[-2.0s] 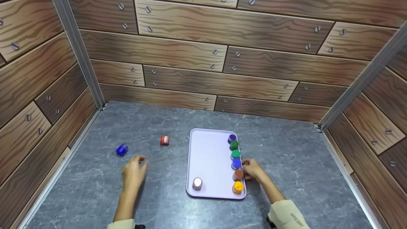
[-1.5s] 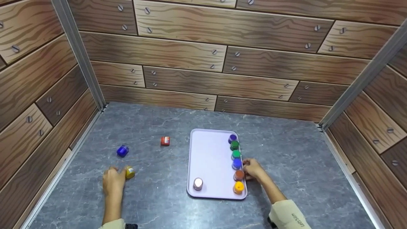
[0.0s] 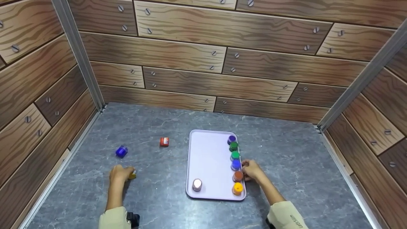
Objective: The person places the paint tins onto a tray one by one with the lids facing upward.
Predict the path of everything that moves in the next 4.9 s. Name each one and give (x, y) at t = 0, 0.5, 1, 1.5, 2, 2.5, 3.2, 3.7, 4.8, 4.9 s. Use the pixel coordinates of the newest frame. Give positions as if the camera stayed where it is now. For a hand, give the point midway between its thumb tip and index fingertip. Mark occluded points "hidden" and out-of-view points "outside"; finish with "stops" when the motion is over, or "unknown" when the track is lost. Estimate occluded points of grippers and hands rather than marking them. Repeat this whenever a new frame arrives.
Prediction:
mustard yellow paint tin: (132, 176) (136, 173) (144, 167) (155, 166) (164, 165) (174, 164) (182, 163) (190, 166) (195, 171) (194, 171)
left hand: (139, 172) (143, 171) (152, 165) (163, 164) (172, 164) (181, 163) (189, 163) (196, 167) (202, 172) (202, 172)

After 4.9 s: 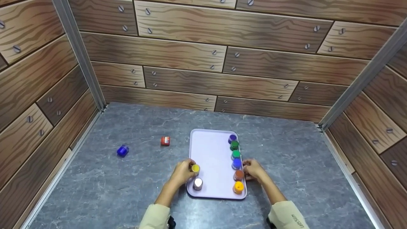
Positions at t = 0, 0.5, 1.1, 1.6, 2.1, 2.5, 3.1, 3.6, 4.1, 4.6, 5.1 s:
dark blue paint tin: (123, 151) (123, 151) (123, 151) (123, 151) (124, 148) (124, 148) (126, 148) (133, 145) (143, 145) (152, 148) (163, 147)
left hand: (202, 171) (195, 163) (158, 143) (135, 146) (133, 149) (132, 150) (134, 151) (141, 147) (152, 147) (161, 150) (171, 149)

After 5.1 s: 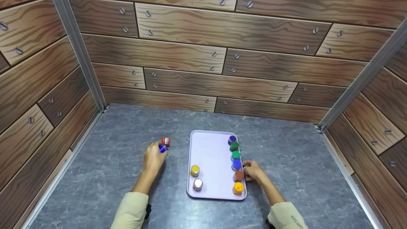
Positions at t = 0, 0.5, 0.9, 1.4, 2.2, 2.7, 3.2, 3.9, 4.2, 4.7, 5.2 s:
dark blue paint tin: (163, 148) (175, 147) (182, 148) (189, 150) (193, 154) (195, 157) stops
left hand: (171, 150) (182, 149) (190, 150) (197, 152) (200, 155) (201, 158) (201, 158) (177, 145) stops

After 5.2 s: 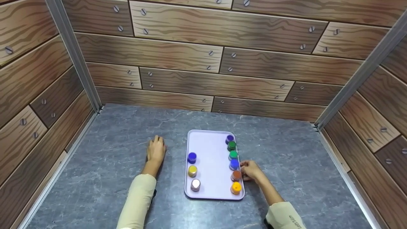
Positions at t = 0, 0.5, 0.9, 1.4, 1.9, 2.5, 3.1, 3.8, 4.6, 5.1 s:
red paint tin: (160, 143) (159, 143) (160, 145) (160, 146) (163, 143) (169, 145) (181, 148) (198, 157) (209, 166) (214, 173)
left hand: (172, 145) (167, 146) (168, 147) (168, 148) (172, 145) (179, 146) (190, 149) (206, 158) (217, 168) (221, 173)

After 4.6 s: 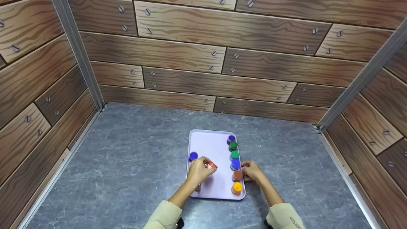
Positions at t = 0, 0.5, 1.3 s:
red paint tin: (211, 166) (216, 172) (219, 181)
left hand: (218, 167) (223, 173) (224, 182)

